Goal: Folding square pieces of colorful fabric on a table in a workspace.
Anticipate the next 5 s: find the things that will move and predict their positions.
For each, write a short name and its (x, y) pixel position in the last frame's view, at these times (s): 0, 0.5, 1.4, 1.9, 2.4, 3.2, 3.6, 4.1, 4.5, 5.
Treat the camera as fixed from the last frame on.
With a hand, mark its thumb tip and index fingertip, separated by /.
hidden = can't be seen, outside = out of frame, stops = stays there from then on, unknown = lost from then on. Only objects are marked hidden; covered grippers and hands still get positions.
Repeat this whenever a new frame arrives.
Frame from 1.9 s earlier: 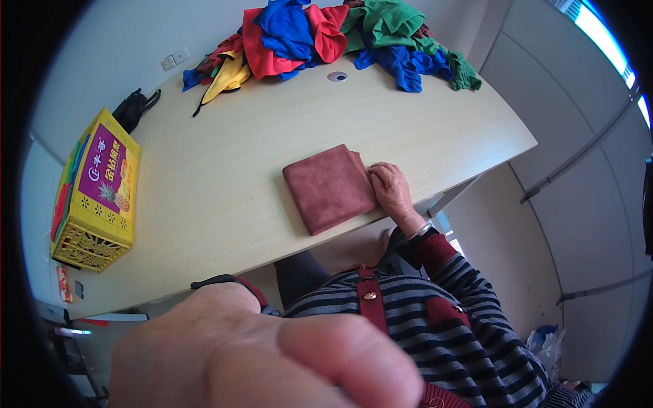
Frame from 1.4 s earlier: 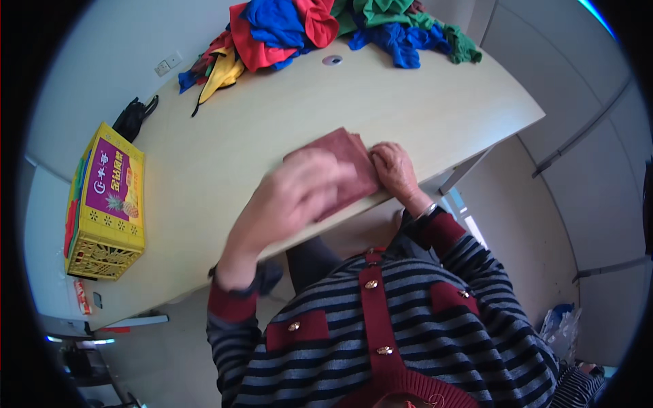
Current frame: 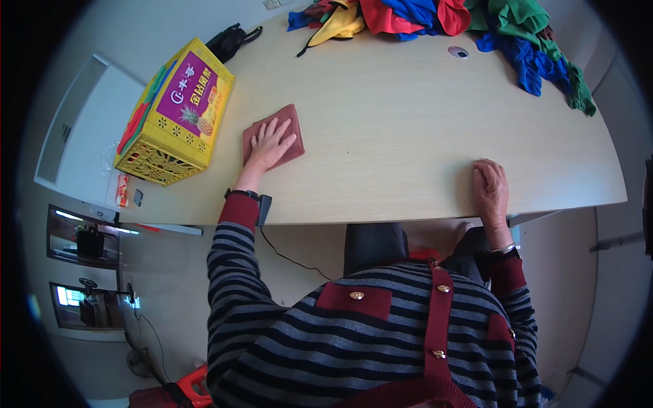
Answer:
folded maroon cloth: (276, 138) (276, 133) (262, 123) stops
red square cloth: (386, 19) (386, 19) (386, 19) outside (444, 86) (436, 170) (453, 128) (554, 96) (442, 151) (460, 110)
blue cloth: (413, 9) (413, 9) (413, 9) (413, 9) (435, 12) (431, 28) stops
left hand: (295, 137)/(287, 120) (295, 120)/(283, 104) (321, 71)/(314, 62) (366, 12)/(364, 16) (437, 134)/(441, 124) (407, 126)/(403, 120) (392, 55)/(390, 52) (333, 32)/(339, 23) (330, 181)/(340, 172) (332, 63)/(336, 60)
right hand: (480, 170)/(478, 164) (479, 169)/(477, 162) (486, 173)/(487, 163) (486, 173)/(487, 165) (492, 174)/(494, 166) (475, 127)/(468, 116) (513, 102)/(512, 99) (548, 84)/(549, 76) (489, 212)/(487, 206) (515, 118)/(515, 114)

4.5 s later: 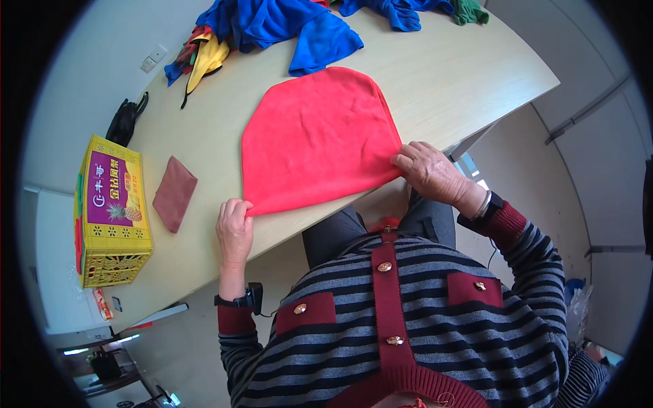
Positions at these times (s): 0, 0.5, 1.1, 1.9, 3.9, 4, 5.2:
red square cloth: (318, 141) (292, 101) (294, 106) (285, 147) (295, 136) (293, 137) (300, 162)
left hand: (245, 216)/(248, 205) (195, 111)/(199, 106) (204, 160)/(207, 153) (202, 141)/(204, 132) (358, 135)/(355, 133) (358, 135)/(355, 134) (245, 183)/(231, 165)
right hand: (404, 170)/(399, 165) (386, 66)/(386, 63) (392, 127)/(389, 121) (362, 110)/(372, 96) (363, 114)/(370, 127) (362, 115)/(370, 128) (380, 173)/(383, 175)

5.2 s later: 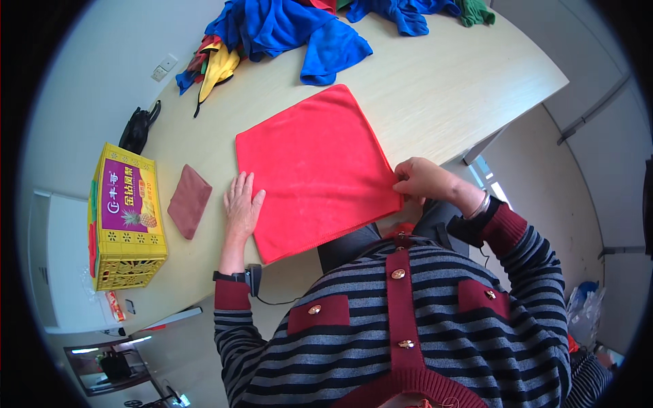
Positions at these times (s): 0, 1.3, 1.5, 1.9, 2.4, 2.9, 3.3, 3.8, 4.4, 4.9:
red square cloth: (314, 171) (309, 167) (304, 172) (310, 176) (310, 174) (305, 174) (307, 170) (301, 169) (296, 177) (289, 187)
left hand: (260, 190)/(245, 172) (300, 212)/(284, 185) (291, 227)/(271, 205) (263, 222)/(247, 203) (253, 173)/(237, 156) (261, 152)/(248, 135) (312, 231)/(290, 208) (273, 216)/(265, 192) (258, 181)/(245, 158) (270, 265)/(264, 249)
right hand: (394, 181)/(397, 183) (326, 215)/(318, 175) (346, 201)/(340, 164) (375, 158)/(376, 123) (366, 164)/(360, 132) (352, 185)/(345, 154) (328, 124)/(319, 102) (353, 121)/(350, 99) (394, 204)/(380, 174) (396, 196)/(374, 183)

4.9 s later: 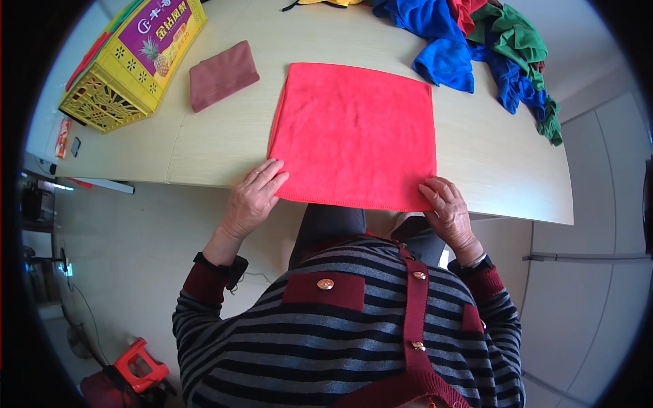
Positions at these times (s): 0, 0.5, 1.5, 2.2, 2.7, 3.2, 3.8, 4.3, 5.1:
red square cloth: (354, 135) (358, 123) (360, 110) (359, 115) (361, 121) (363, 125) (362, 125) (369, 125) (371, 126)
left hand: (273, 192)/(283, 173) (259, 153)/(262, 144) (279, 102)/(276, 94) (272, 108)/(271, 95) (274, 110)/(272, 96) (280, 112)/(276, 97) (277, 111)/(273, 91) (311, 124)/(316, 98) (327, 113)/(327, 84)
right hand: (427, 208)/(423, 186) (441, 175)/(438, 168) (428, 125)/(426, 127) (419, 147)/(425, 137) (428, 154)/(435, 144) (432, 162)/(441, 146) (426, 154)/(433, 130) (389, 138)/(408, 114) (412, 139)/(434, 121)

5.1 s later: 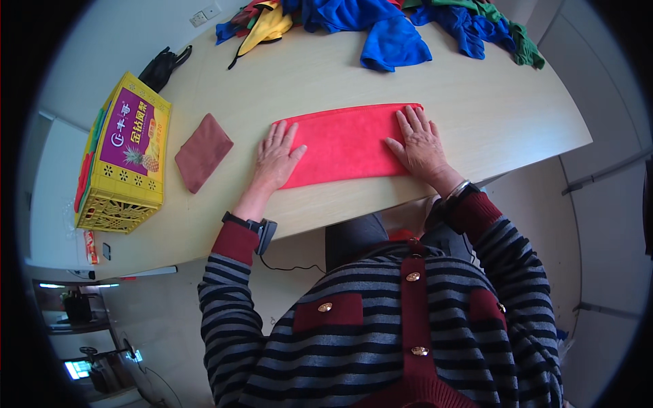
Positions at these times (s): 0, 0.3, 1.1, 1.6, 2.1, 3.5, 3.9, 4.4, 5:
red square cloth: (346, 144) (349, 142) (343, 147) (388, 134) (405, 144) (407, 146) (412, 145) (394, 157) (383, 144)
left hand: (303, 149)/(291, 123) (284, 149)/(268, 143) (272, 146)/(277, 137) (385, 100)/(386, 95) (428, 118)/(424, 116) (378, 176)/(387, 165) (380, 189)/(395, 170) (370, 184)/(378, 166) (334, 140)/(325, 145)
right hand: (389, 139)/(404, 110) (409, 130)/(426, 105) (344, 140)/(350, 113) (354, 154)/(352, 125) (382, 216)/(374, 186) (428, 206)/(425, 176) (447, 193)/(448, 167) (398, 142)/(406, 114) (410, 129)/(417, 110)

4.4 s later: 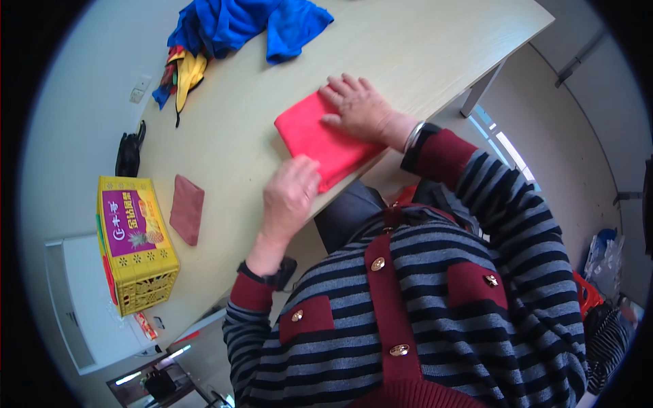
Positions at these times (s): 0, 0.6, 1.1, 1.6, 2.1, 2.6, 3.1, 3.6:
red square cloth: (326, 138) (318, 129) (321, 122) (323, 122) (317, 127) (311, 119) (310, 119) (308, 126)
left hand: (313, 176)/(311, 156) (275, 148)/(271, 156) (301, 109)/(294, 98) (328, 88)/(310, 95) (322, 82)/(306, 93) (316, 83)/(305, 87) (306, 137)/(295, 112) (285, 152)/(271, 132)
right hand: (325, 121)/(323, 90) (333, 102)/(333, 79) (365, 116)/(360, 107) (340, 171)/(322, 149) (380, 185)/(365, 177) (318, 160)/(310, 124) (312, 141)/(306, 111) (315, 132)/(316, 96)

